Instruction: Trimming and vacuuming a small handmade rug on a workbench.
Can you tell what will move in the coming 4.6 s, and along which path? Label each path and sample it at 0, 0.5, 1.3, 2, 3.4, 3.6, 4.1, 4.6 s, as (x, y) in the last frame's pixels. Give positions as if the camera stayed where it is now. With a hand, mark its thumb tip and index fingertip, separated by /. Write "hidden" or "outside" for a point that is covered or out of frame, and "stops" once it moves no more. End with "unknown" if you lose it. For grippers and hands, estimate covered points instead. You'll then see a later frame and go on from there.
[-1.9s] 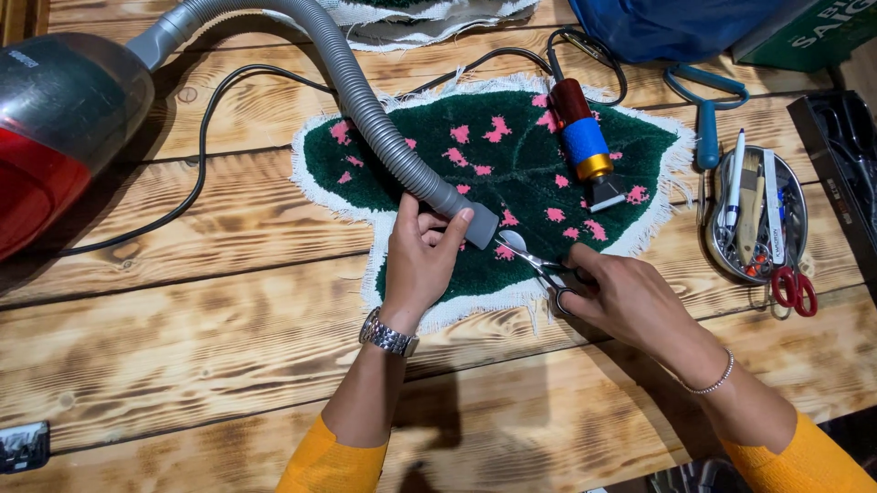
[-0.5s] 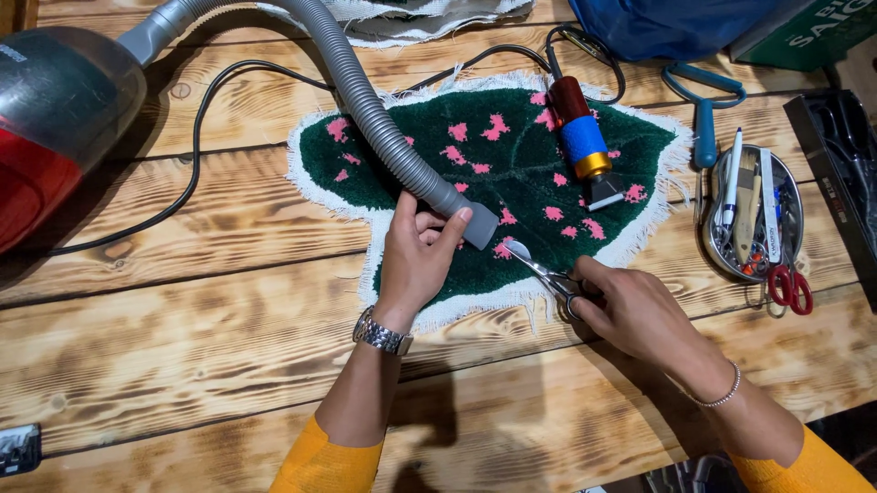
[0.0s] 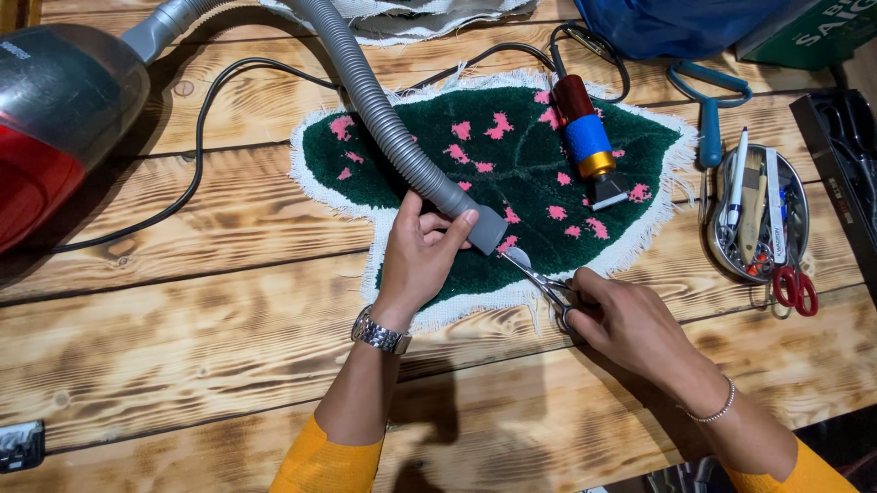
grey ribbed vacuum hose with nozzle: (364, 93) (365, 93) (364, 93) (360, 93) (357, 89) (357, 89) (353, 88) (346, 87)
right hand: (571, 315)/(586, 299) (573, 317)/(590, 299) (570, 315)/(592, 298) (558, 312)/(589, 295) (568, 309)/(582, 290) (562, 311)/(585, 291) (565, 310)/(577, 291) (559, 304)/(569, 287)

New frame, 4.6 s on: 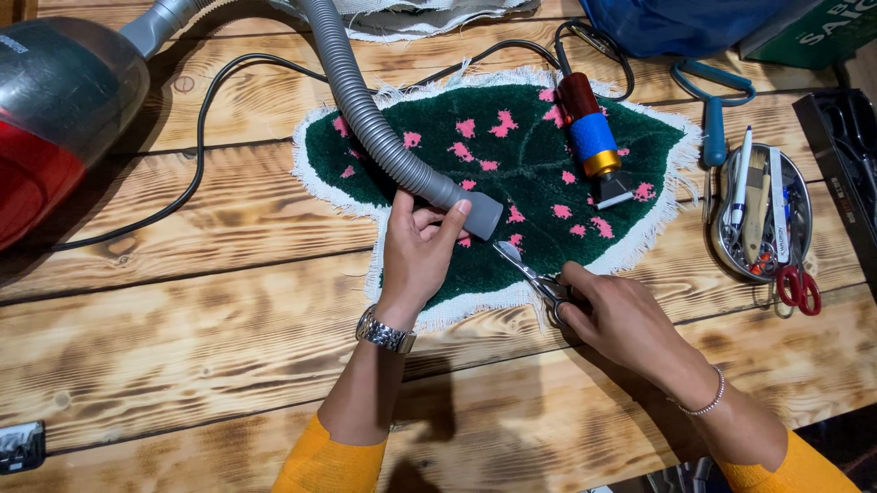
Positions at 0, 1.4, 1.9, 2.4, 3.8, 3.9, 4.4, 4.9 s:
grey ribbed vacuum hose with nozzle: (348, 89) (343, 89) (343, 88) (347, 85) (364, 76) (356, 76) (365, 80) (363, 81)
silver duckbill scissors: (529, 273) (532, 263) (538, 261) (541, 256) (550, 258) (547, 260) (545, 274) (554, 271)
left hand: (465, 206)/(444, 180) (462, 204)/(441, 181) (464, 206)/(441, 181) (467, 207)/(442, 179) (486, 199)/(461, 175) (483, 201)/(457, 176) (491, 215)/(469, 188) (488, 218)/(467, 193)
right hand: (561, 307)/(571, 289) (554, 305)/(580, 280) (565, 301)/(583, 277) (566, 295)/(586, 274) (572, 303)/(598, 280) (572, 305)/(599, 281) (570, 318)/(598, 297) (580, 316)/(602, 297)

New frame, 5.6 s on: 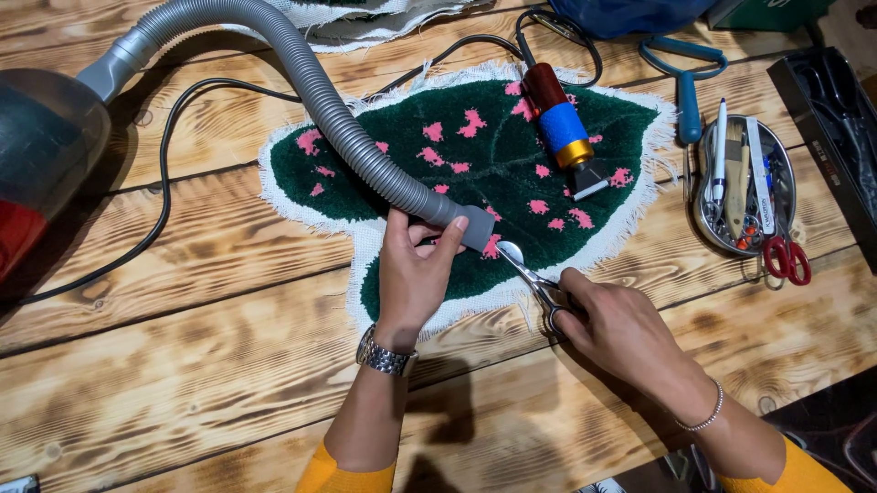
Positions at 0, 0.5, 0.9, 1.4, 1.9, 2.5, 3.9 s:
grey ribbed vacuum hose with nozzle: (317, 93) (312, 92) (312, 89) (309, 87) (306, 88) (298, 87) (292, 83)
silver duckbill scissors: (529, 275) (523, 271) (527, 274) (529, 268) (530, 266) (528, 263) (514, 252)
left hand: (462, 222)/(437, 195) (460, 221)/(434, 193) (459, 220)/(433, 191) (460, 219)/(433, 193) (457, 217)/(430, 190) (452, 214)/(424, 189) (449, 211)/(421, 189)
right hand: (559, 314)/(573, 297) (549, 314)/(571, 286) (555, 308)/(570, 288) (558, 304)/(573, 284) (560, 304)/(574, 283) (559, 300)/(572, 277) (541, 291)/(557, 266)

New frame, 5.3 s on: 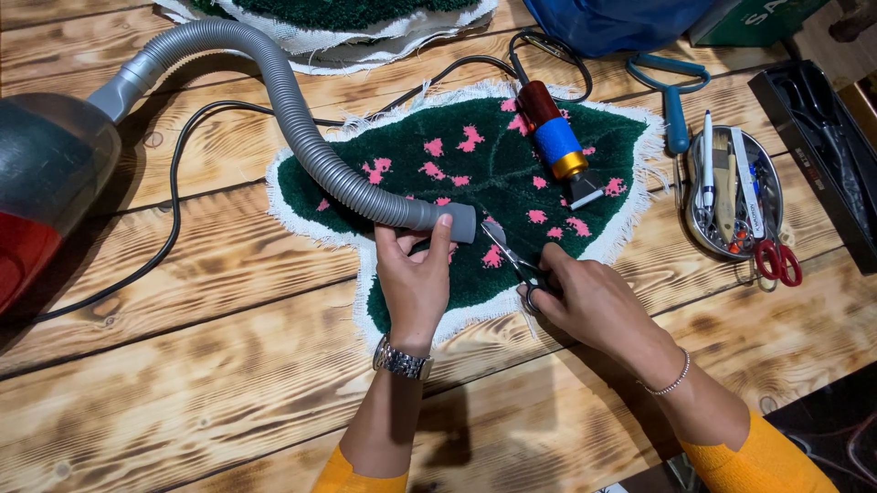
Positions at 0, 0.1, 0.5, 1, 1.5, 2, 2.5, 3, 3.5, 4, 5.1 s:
grey ribbed vacuum hose with nozzle: (289, 105) (290, 105) (288, 106) (285, 106) (310, 98) (273, 98) stops
silver duckbill scissors: (508, 253) (506, 255) (504, 248) (503, 248) (526, 248) (501, 241) (499, 243) (492, 255) (495, 255) (496, 254) (491, 259)
left hand: (447, 220)/(416, 203) (447, 219)/(414, 203) (445, 219)/(413, 202) (444, 220)/(412, 204) (457, 200)/(427, 184) (441, 199)/(409, 189) (437, 202)/(406, 192) (436, 203)/(404, 193) (436, 203)/(405, 193) (434, 202)/(401, 190) (418, 199)/(390, 181)
right hand: (529, 293)/(549, 271) (524, 294)/(551, 271) (525, 287)/(542, 268) (522, 287)/(542, 265) (536, 297)/(557, 270) (511, 289)/(540, 265) (512, 286)/(533, 272) (506, 304)/(537, 279) (517, 298)/(533, 277) (518, 296)/(534, 272) (507, 304)/(538, 275)

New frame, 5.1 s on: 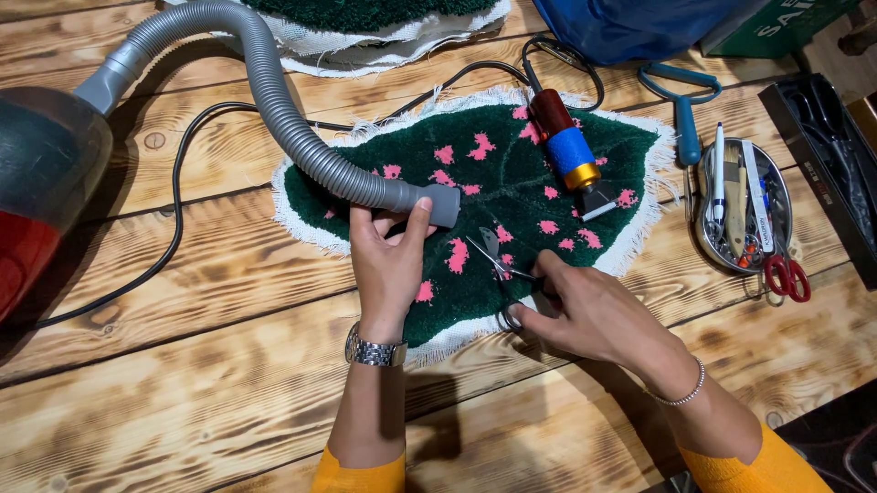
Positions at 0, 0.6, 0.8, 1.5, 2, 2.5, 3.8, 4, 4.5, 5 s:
grey ribbed vacuum hose with nozzle: (270, 93) (281, 94) (289, 92) (302, 98) (299, 108) (278, 129) (310, 97) stops
silver duckbill scissors: (497, 264) (492, 264) (497, 264) (529, 284) (537, 269) (542, 259) (538, 266) (540, 264) (539, 267) (533, 267)
left hand: (424, 202)/(395, 183) (423, 205)/(397, 181) (430, 207)/(404, 183) (445, 207)/(415, 183) (465, 222)/(436, 197) (458, 237)/(426, 217) (464, 215)/(439, 197) stops
right hand: (514, 310)/(545, 281) (520, 311)/(535, 277) (527, 310)/(541, 281) (548, 328)/(575, 300) (556, 316)/(587, 290) (558, 307)/(587, 285) (566, 303)/(581, 280) (569, 302)/(580, 279) (565, 305)/(581, 282) (554, 311)/(575, 278)

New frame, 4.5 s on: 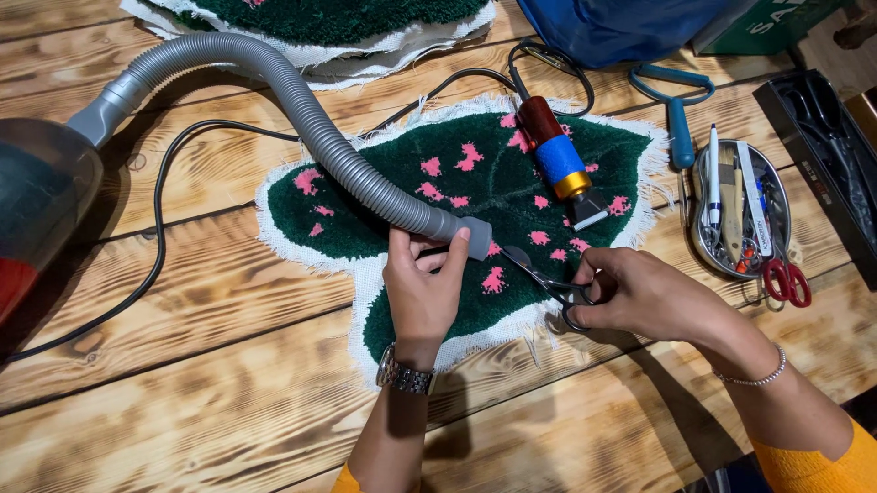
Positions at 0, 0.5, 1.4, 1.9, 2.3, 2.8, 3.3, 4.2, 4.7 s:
grey ribbed vacuum hose with nozzle: (306, 114) (307, 114) (307, 116) (306, 116) (304, 116) (304, 117) (302, 116) (283, 118) (281, 119)
silver duckbill scissors: (539, 278) (533, 278) (532, 280) (526, 275) (527, 276) (523, 275) (521, 273) (516, 268) (511, 267)
left hand: (465, 232)/(439, 214) (466, 232)/(441, 215) (466, 232)/(438, 214) (466, 232)/(440, 213) (465, 230)/(437, 213) (465, 230)/(438, 214) (463, 228)/(436, 212) (453, 226)/(419, 209) (452, 226)/(421, 211)
right hand: (567, 317)/(582, 293) (556, 324)/(576, 289) (549, 327)/(578, 297) (547, 323)/(567, 294) (545, 324)/(570, 295) (534, 319)/(562, 290) (542, 316)/(558, 290) (540, 312)/(553, 287) (527, 313)/(554, 288)

